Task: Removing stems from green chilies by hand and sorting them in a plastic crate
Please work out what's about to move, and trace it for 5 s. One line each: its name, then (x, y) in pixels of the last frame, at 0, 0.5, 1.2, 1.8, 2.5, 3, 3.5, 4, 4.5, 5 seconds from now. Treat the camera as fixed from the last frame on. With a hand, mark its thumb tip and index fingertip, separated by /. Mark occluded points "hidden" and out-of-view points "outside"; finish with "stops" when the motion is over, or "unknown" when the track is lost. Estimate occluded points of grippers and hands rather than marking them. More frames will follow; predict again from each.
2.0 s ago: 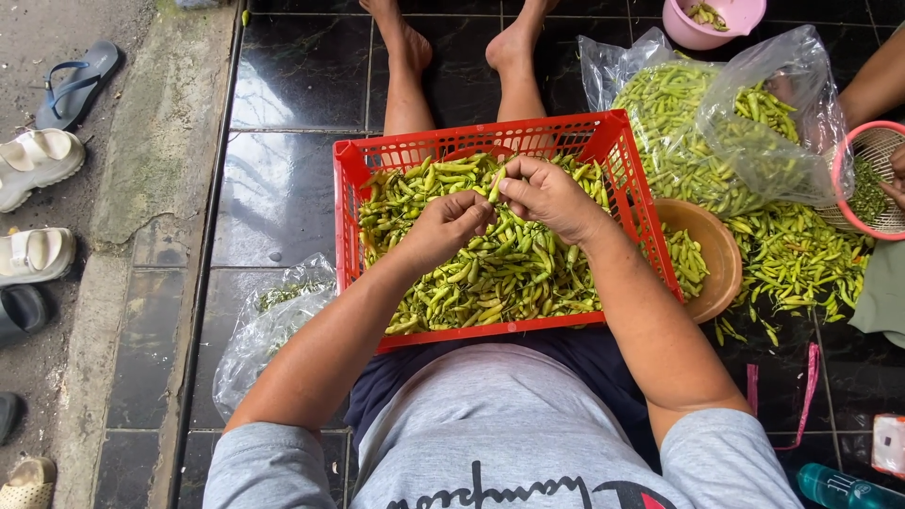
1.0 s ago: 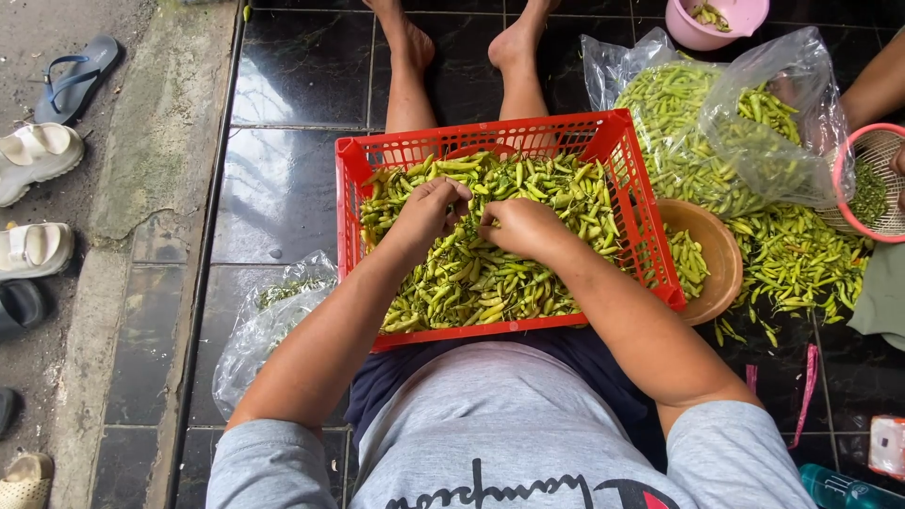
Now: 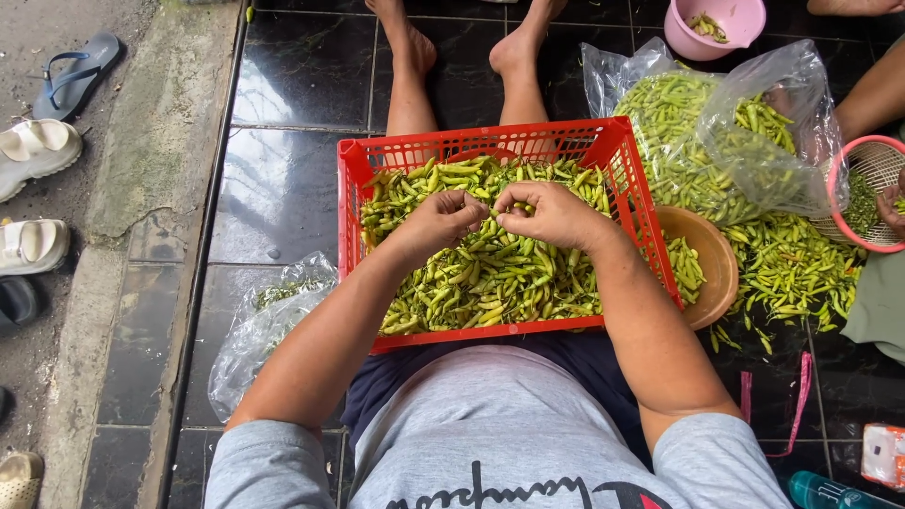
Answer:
bunch of green chilies: (519, 211) (516, 210) hidden hidden (514, 211) (566, 180) (552, 200) (539, 218) stops
left hand: (483, 208)/(480, 217) (486, 211)/(477, 215) (465, 185)/(465, 189) (496, 214)/(485, 221) (490, 208)/(487, 213) (466, 187)/(474, 192) (502, 196)/(520, 209) (510, 216)/(500, 227) (510, 220)/(513, 241) (509, 223)/(507, 246)
right hand: (505, 224)/(501, 223) (503, 223)/(506, 223) (578, 210)/(567, 197) (506, 224)/(500, 226) (491, 230)/(502, 214) (566, 150)/(554, 150) (558, 249)/(565, 239) (529, 225)/(524, 207) (530, 209)/(524, 202) (521, 218)/(523, 203)

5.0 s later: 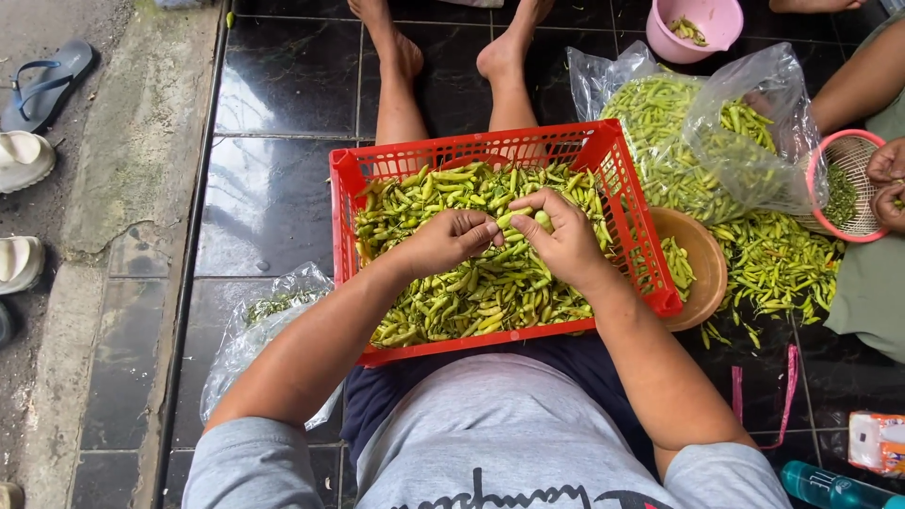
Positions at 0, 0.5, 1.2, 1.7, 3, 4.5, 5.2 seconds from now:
bunch of green chilies: (523, 221) (604, 198) (543, 249) (535, 179) (510, 195) (519, 185) (498, 202)
left hand: (497, 225)/(496, 249) (473, 206)/(479, 226) (469, 202)/(466, 220) (454, 202)/(459, 216) (485, 212)/(491, 228) (483, 210)/(483, 215) (468, 201)/(468, 208)
right hand: (509, 220)/(510, 205) (601, 175)/(597, 167) (534, 267)/(551, 270) (514, 192)/(525, 193) (495, 179)/(497, 192) (501, 183)/(500, 179) (480, 196)/(479, 188)

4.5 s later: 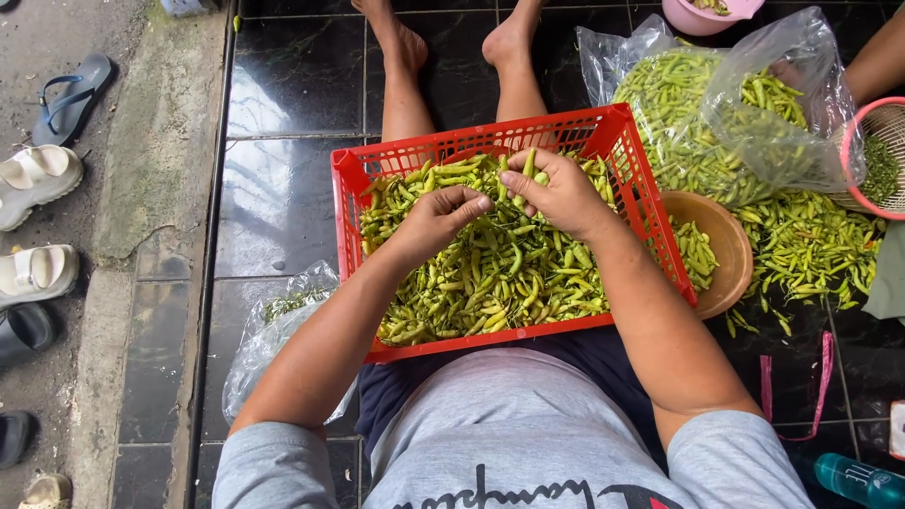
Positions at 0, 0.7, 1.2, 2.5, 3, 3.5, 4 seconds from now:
bunch of green chilies: (526, 177) (504, 196) (525, 173) (520, 181) (525, 176) (538, 172) (529, 177)
left hand: (488, 204)/(489, 210) (475, 195)/(476, 202) (452, 164)/(451, 190) (478, 202)/(480, 210) (468, 193)/(472, 201) (465, 183)/(469, 176) (461, 169)/(471, 171)
right hand: (507, 176)/(507, 172) (486, 190)/(484, 182) (521, 183)/(510, 172) (495, 192)/(495, 185) (495, 179)/(502, 172) (526, 153)/(535, 153) (507, 171)/(506, 166)

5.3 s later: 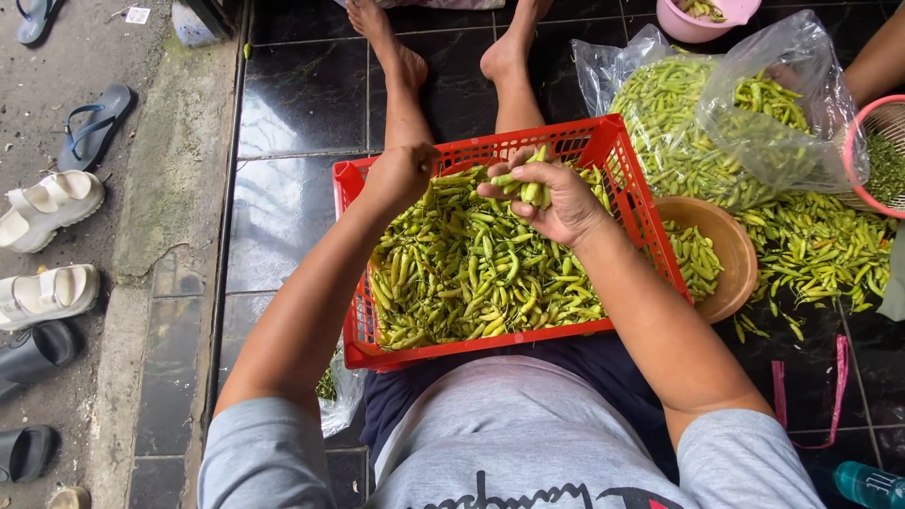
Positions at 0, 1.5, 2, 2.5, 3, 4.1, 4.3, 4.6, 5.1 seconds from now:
bunch of green chilies: (527, 184) (513, 197) (505, 207) (511, 188) (514, 200) hidden hidden hidden hidden
left hand: (430, 161)/(439, 158) (487, 214)/(490, 230) (455, 183)/(468, 196) (468, 195)/(472, 209) (462, 193)/(470, 206) (264, 290)/(275, 298) (288, 345)/(299, 350) (321, 373)/(316, 361) (304, 301)/(291, 285)
right hand: (513, 168)/(516, 161) (509, 166)/(512, 183) (489, 188)/(488, 195) (486, 197)/(490, 185) (500, 180)/(503, 182) (724, 241)/(726, 229) (745, 224)/(745, 209) (736, 182)/(740, 163) (483, 233)/(490, 223)

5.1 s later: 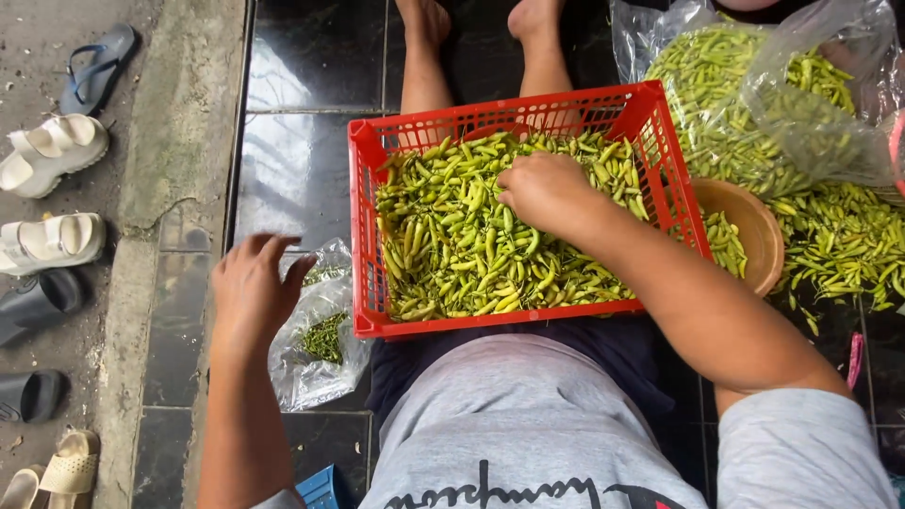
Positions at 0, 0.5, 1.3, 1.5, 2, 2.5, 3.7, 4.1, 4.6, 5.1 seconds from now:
bunch of green chilies: hidden hidden (519, 131) (521, 133) (536, 143) (530, 134) hidden (524, 160) (526, 162) (548, 134)
left hand: (311, 259)/(298, 242) (492, 132)/(495, 124) (502, 155)/(507, 164) (502, 161)/(502, 169) (472, 136)/(484, 129) (501, 154)/(509, 167) (478, 136)/(485, 153) (502, 162)/(490, 168) (501, 155)/(489, 164) (468, 113)/(475, 126)
right hand: (502, 198)/(509, 188) (507, 210)/(512, 198) (514, 134)/(518, 131) (520, 129)/(518, 136) (525, 158)/(524, 156) (523, 145)/(522, 137) (524, 172)/(510, 161) (514, 170)/(517, 160) (511, 166)/(512, 159) (522, 135)/(517, 134)

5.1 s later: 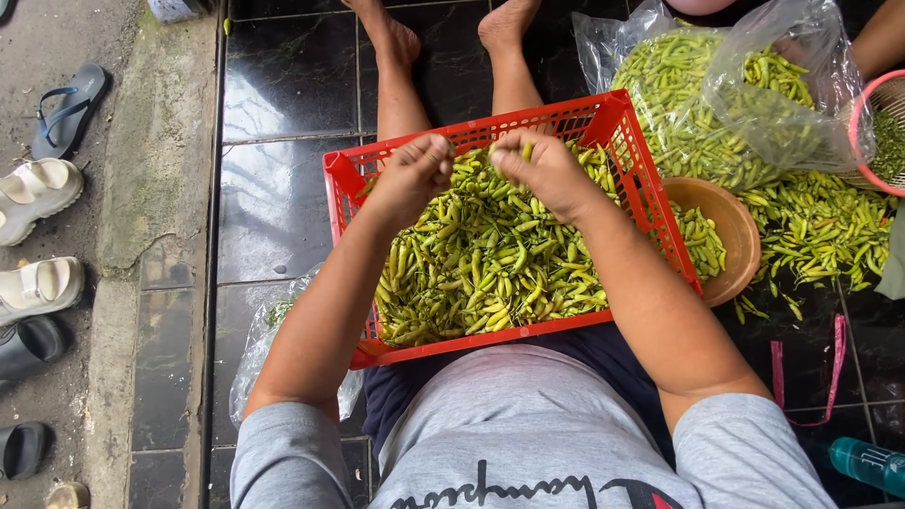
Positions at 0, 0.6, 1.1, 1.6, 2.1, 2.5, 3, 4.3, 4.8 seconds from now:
bunch of green chilies: (520, 153) (494, 170) (508, 148) (514, 157) (514, 137) (507, 147) (524, 162) (501, 174) (499, 179)
left hand: (443, 137)/(451, 149) (447, 141)/(451, 160) (467, 169)/(476, 188) (472, 177)/(475, 200) (454, 152)/(465, 171) (475, 175)/(482, 188) (430, 142)/(440, 166) (475, 166)/(465, 181) (467, 164)/(460, 177)
right hand: (495, 155)/(491, 154) (479, 176)/(474, 170) (500, 136)/(499, 138) (489, 154)/(495, 151) (506, 130)/(505, 126) (498, 138)/(497, 146) (516, 136)/(513, 126) (480, 185)/(480, 179) (481, 184)/(480, 179)

